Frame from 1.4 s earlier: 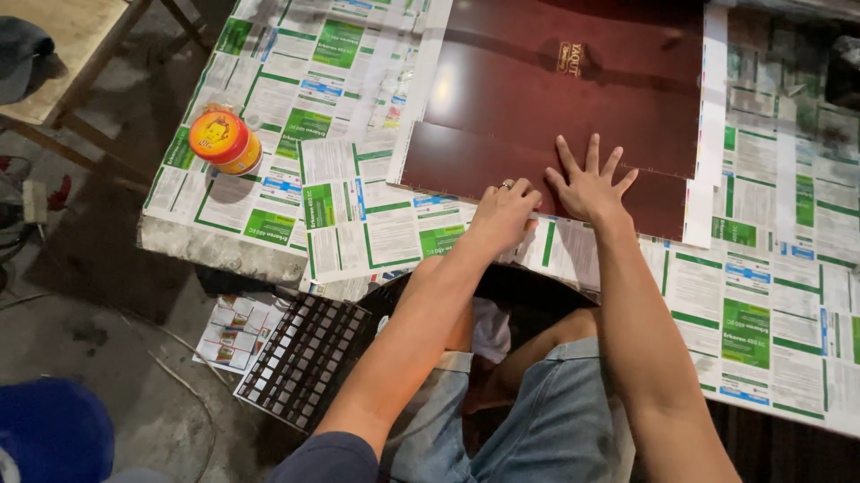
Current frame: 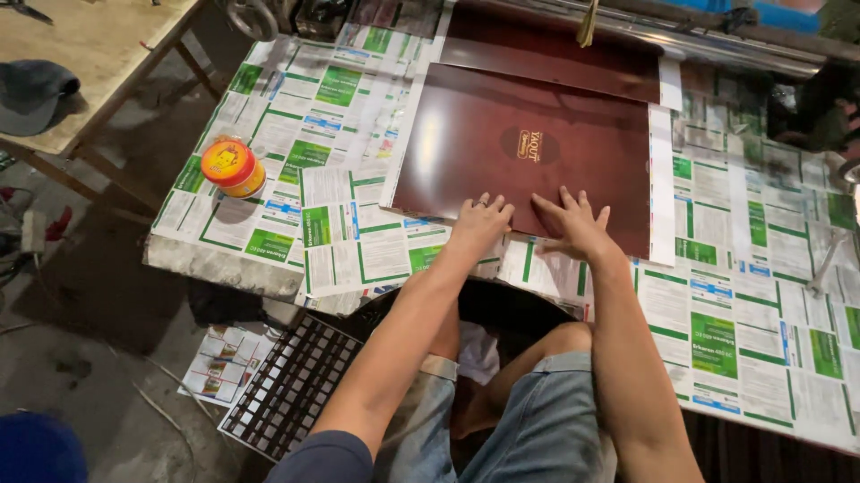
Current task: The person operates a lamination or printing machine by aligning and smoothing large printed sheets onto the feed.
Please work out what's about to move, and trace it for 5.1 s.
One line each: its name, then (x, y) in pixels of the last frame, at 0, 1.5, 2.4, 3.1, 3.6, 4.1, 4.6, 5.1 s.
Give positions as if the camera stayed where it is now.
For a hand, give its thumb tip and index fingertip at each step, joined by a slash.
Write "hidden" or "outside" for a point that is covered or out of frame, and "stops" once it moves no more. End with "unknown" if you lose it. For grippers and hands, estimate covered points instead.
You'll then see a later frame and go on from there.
maroon printed sheet with gold logo: (529, 145) (535, 87) (573, 41) (573, 41) hidden hidden hidden hidden
maroon printed sheet with gold logo: hidden (520, 194) (539, 153) (550, 127) (555, 104) (555, 86) (536, 64) (536, 64)
maroon printed sheet with gold logo: hidden hidden hidden (528, 204) (528, 204) (528, 204) (536, 179) (513, 164)
left hand: (507, 232)/(505, 208) (508, 240)/(512, 214) (513, 226)/(513, 209) (512, 263)/(514, 225) (515, 262)/(515, 228) (514, 258)/(516, 223) (507, 245)/(511, 218) (502, 231)/(504, 222)
right hand: (538, 259)/(534, 198) (524, 185)/(538, 156) (538, 245)/(535, 190) (528, 231)/(533, 200) (529, 203)/(539, 176) (534, 184)/(544, 159) (526, 203)/(538, 176) (535, 267)/(532, 204)

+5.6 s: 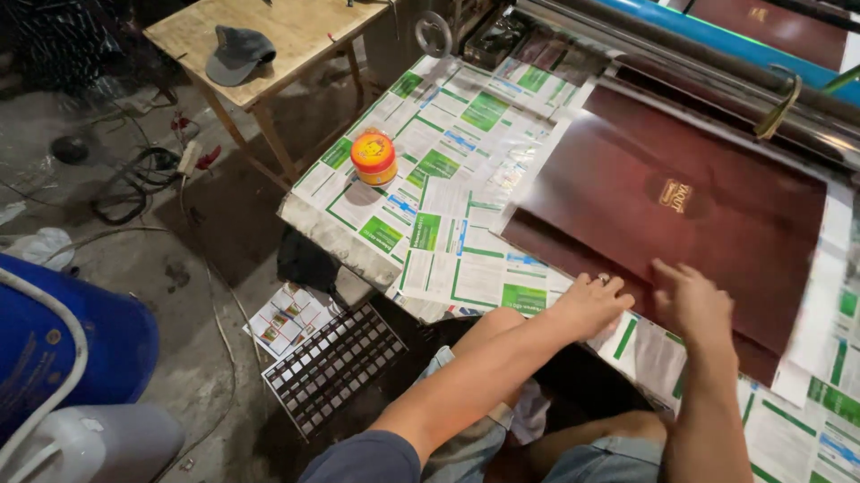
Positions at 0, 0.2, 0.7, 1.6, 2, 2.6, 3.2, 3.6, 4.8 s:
maroon printed sheet with gold logo: (675, 199) (692, 196) (745, 172) (822, 130) (822, 130) (822, 130) hidden hidden hidden
maroon printed sheet with gold logo: (632, 287) (632, 287) (632, 287) (666, 241) (682, 221) (695, 198) (717, 173) (718, 166) (783, 128)
maroon printed sheet with gold logo: hidden hidden hidden hidden hidden (673, 268) (673, 268) (673, 268) (721, 214)
left hand: (613, 323)/(623, 306) (618, 318)/(629, 299) (619, 317)/(627, 298) (613, 305)/(630, 269) (626, 291)/(629, 277) (641, 290)/(653, 285) (619, 278)/(633, 264) (615, 289)/(624, 275) (638, 273)/(658, 260)
right hand: (661, 296)/(656, 260) (639, 292)/(649, 259) (645, 268)/(662, 242) (646, 257)/(668, 233) (648, 334)/(664, 271) (659, 297)/(670, 257) (647, 267)/(670, 241) (652, 258)/(676, 233) (691, 288)/(689, 258)

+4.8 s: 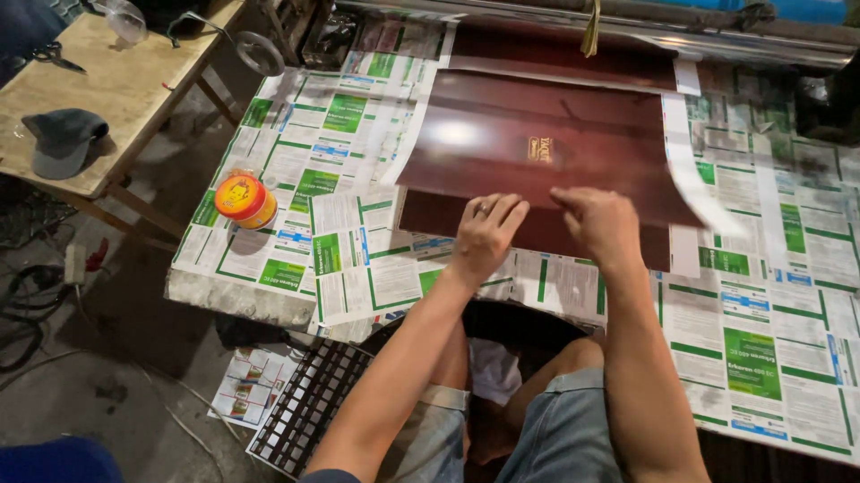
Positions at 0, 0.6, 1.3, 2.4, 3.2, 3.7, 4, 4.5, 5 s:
maroon printed sheet with gold logo: (540, 149) (540, 133) (541, 97) (559, 60) hidden hidden hidden hidden hidden
maroon printed sheet with gold logo: (537, 229) (537, 229) (537, 229) (548, 162) (548, 136) (543, 104) (543, 100) (558, 73) (558, 73)
maroon printed sheet with gold logo: hidden hidden hidden hidden (528, 216) (528, 216) (528, 216) (540, 186) (542, 173)
left hand: (510, 224)/(520, 206) (519, 263)/(519, 237) (519, 257)/(518, 239) (512, 243)/(517, 220) (517, 268)/(520, 242) (519, 263)/(520, 243) (515, 265)/(520, 240) (514, 256)/(512, 228) (518, 247)/(512, 228)
right hand: (565, 216)/(553, 190) (532, 230)/(535, 204) (532, 195)/(541, 169) (539, 269)/(534, 200) (542, 249)/(539, 214) (537, 206)/(542, 178) (534, 198)/(542, 170) (529, 219)/(544, 182) (545, 260)/(533, 224)

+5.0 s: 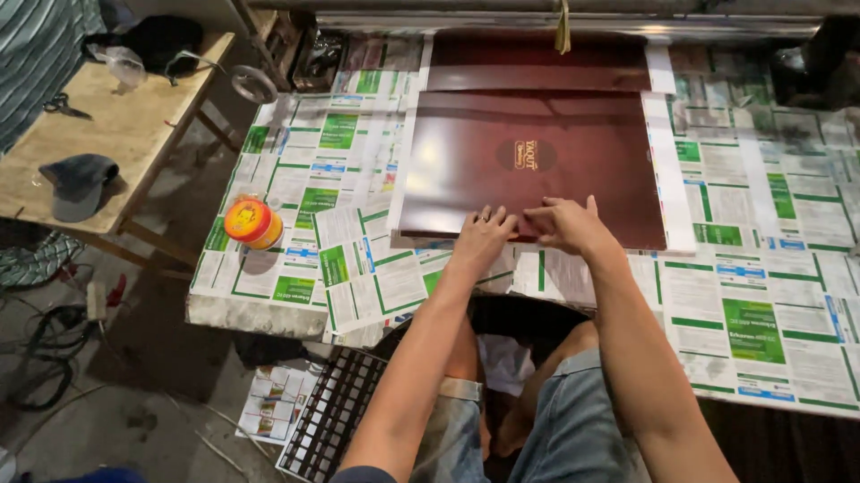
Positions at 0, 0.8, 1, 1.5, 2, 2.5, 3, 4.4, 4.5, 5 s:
maroon printed sheet with gold logo: (525, 158) (532, 126) (532, 117) (533, 100) (531, 64) (531, 64) (531, 64) hidden hidden hidden
maroon printed sheet with gold logo: hidden (526, 199) (526, 199) (526, 199) (526, 199) (525, 161) (486, 162) (525, 104) (525, 97) (527, 71)
left hand: (514, 236)/(507, 218) (523, 251)/(521, 240) (523, 250)/(521, 238) (514, 246)/(517, 218) (513, 246)/(514, 217) (517, 241)/(519, 219) (511, 224)/(521, 206) (524, 261)/(522, 245) (524, 260)/(522, 243) (522, 249)/(518, 216)
right hand: (542, 247)/(527, 213) (533, 230)/(531, 195) (527, 220)/(532, 188) (533, 199)/(539, 170) (531, 180)/(539, 151) (545, 264)/(539, 194) (553, 214)/(541, 191) (532, 202)/(542, 172) (532, 196)/(542, 165) (530, 179)/(542, 150)

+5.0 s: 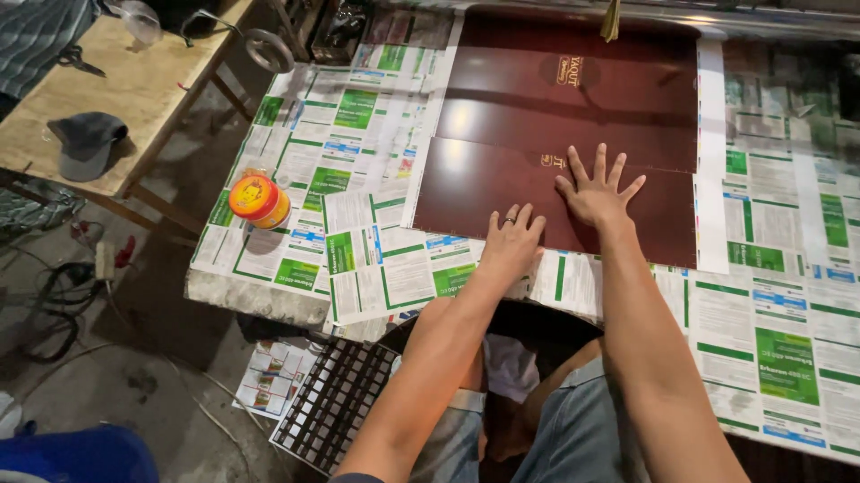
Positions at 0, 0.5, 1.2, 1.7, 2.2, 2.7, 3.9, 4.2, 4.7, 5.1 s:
maroon printed sheet with gold logo: (551, 193) (555, 171) (546, 158) (547, 135) (569, 118) (569, 89) (591, 34) (591, 34) hidden hidden
maroon printed sheet with gold logo: hidden hidden hidden (547, 217) (547, 217) (547, 217) (562, 155) (580, 124) (570, 124) (575, 99)
left hand: (541, 252)/(540, 217) (540, 251)/(541, 223) (536, 237)/(541, 226) (553, 271)/(549, 247) (550, 266)/(555, 241) (547, 262)/(549, 237) (537, 236)/(550, 216) (555, 232)/(565, 214) (550, 266)/(552, 249) (542, 258)/(545, 239)
right hand: (556, 179)/(572, 148) (550, 234)/(564, 187) (572, 264)/(556, 208) (583, 211)/(572, 182) (557, 232)/(560, 196) (555, 194)/(563, 164) (573, 264)/(562, 202) (600, 196)/(591, 168) (555, 233)/(557, 196) (558, 204)/(566, 173)

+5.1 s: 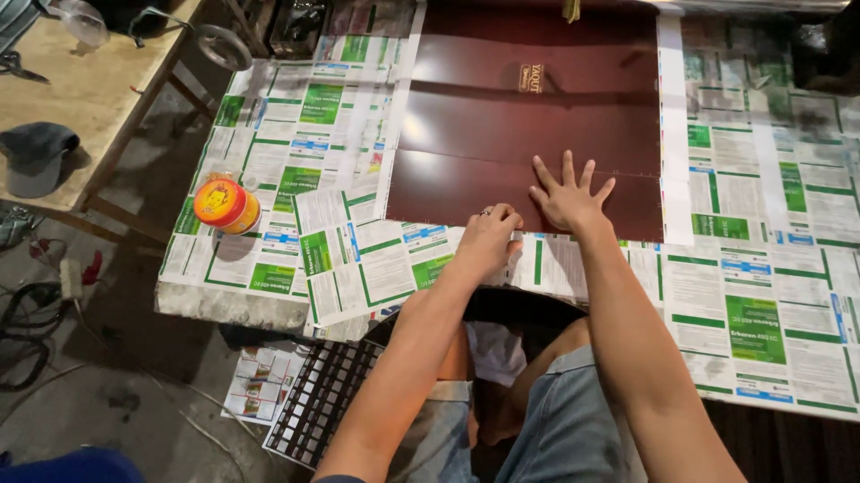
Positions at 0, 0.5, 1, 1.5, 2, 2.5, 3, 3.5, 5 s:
maroon printed sheet with gold logo: (532, 82) (518, 51) (518, 51) (518, 51) hidden hidden hidden hidden hidden
maroon printed sheet with gold logo: (519, 193) (519, 193) (514, 160) (515, 125) (519, 111) (520, 86) (524, 73) (524, 73) hidden
left hand: (519, 247)/(520, 227) (512, 240)/(508, 205) (513, 226)/(510, 212) (523, 242)/(533, 235) (521, 255)/(521, 227) (520, 255)/(517, 229) (520, 257)/(518, 232) (517, 261)/(518, 234) (507, 262)/(514, 230)
right hand: (531, 191)/(538, 158) (530, 173)/(540, 143) (533, 235)/(533, 188) (543, 199)/(537, 174) (529, 229)/(528, 191) (519, 193)/(528, 162) (516, 185)/(528, 155) (512, 173)/(527, 142) outside

